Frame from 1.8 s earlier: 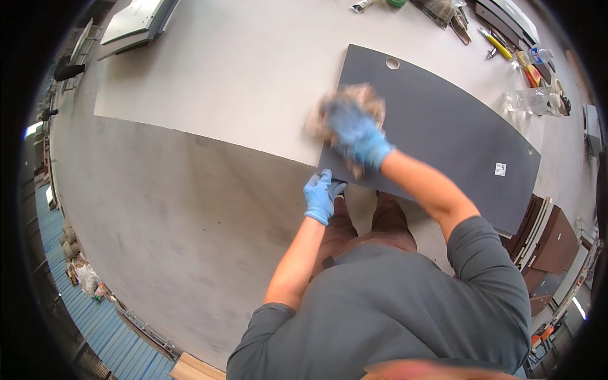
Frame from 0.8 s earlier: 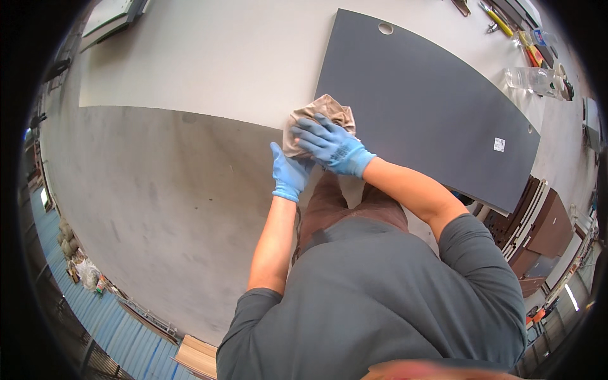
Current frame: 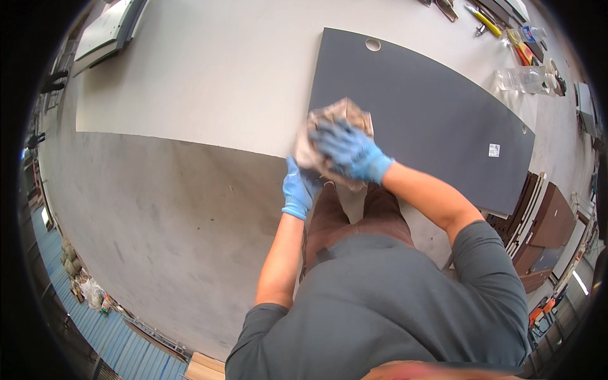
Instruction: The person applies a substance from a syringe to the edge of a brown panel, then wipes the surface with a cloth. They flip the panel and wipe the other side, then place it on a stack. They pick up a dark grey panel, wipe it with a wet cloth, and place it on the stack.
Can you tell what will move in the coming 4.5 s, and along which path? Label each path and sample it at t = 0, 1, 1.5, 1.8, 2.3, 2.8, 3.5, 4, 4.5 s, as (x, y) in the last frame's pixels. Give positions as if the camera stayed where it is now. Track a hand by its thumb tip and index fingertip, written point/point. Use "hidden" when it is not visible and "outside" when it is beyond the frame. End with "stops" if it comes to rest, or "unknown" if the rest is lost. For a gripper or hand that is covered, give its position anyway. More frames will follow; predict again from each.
beige wiping cloth: (333, 136) (336, 79) (338, 73) (350, 58) (359, 58) (442, 85) (517, 136) (496, 117) (521, 156)
left hand: (288, 156)/(310, 154) (301, 156)/(313, 159) (301, 155)/(313, 158) (298, 155)/(308, 157) (292, 156)/(304, 157) (292, 157)/(305, 158) (277, 159)/(290, 160) (263, 157)/(277, 159) (259, 159)/(274, 160)
right hand: (329, 153)/(322, 137) (320, 85)/(319, 68) (321, 78)/(319, 59) (343, 62)/(349, 43) (348, 60)/(356, 44) (425, 73)/(435, 63) (506, 119)/(517, 117) (489, 113)/(497, 105) (515, 144)/(525, 140)

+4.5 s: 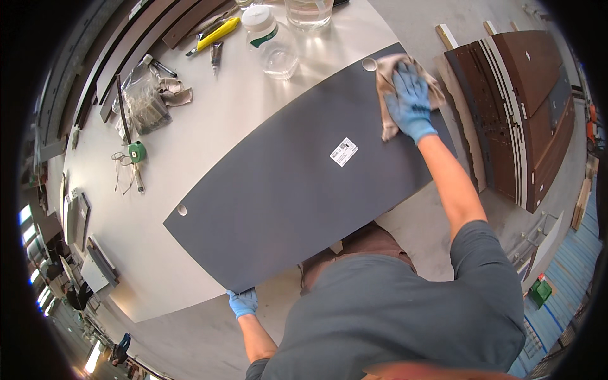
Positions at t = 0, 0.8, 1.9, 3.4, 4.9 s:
beige wiping cloth: (407, 87) (398, 69) (339, 208) (316, 235) (312, 222)
left hand: (225, 289)/(236, 279) (225, 288)/(232, 279) (227, 281)/(236, 272) (230, 276)/(238, 267) (232, 275)/(239, 267)
right hand: (385, 85)/(393, 64) (396, 75)/(402, 56) (322, 232)/(324, 210) (310, 258)/(300, 239) (297, 248)/(289, 209)

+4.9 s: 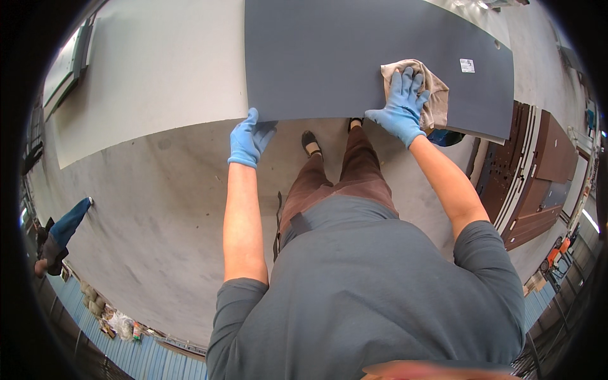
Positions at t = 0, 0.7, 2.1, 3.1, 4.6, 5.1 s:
beige wiping cloth: (415, 92) (413, 91) (297, 49) (458, 87) (493, 116) (501, 138)
right hand: (369, 112)/(400, 69) (367, 113)/(397, 69) (267, 88)/(262, 69) (426, 87)/(440, 71) (468, 104)/(484, 98) (428, 249)/(423, 247)

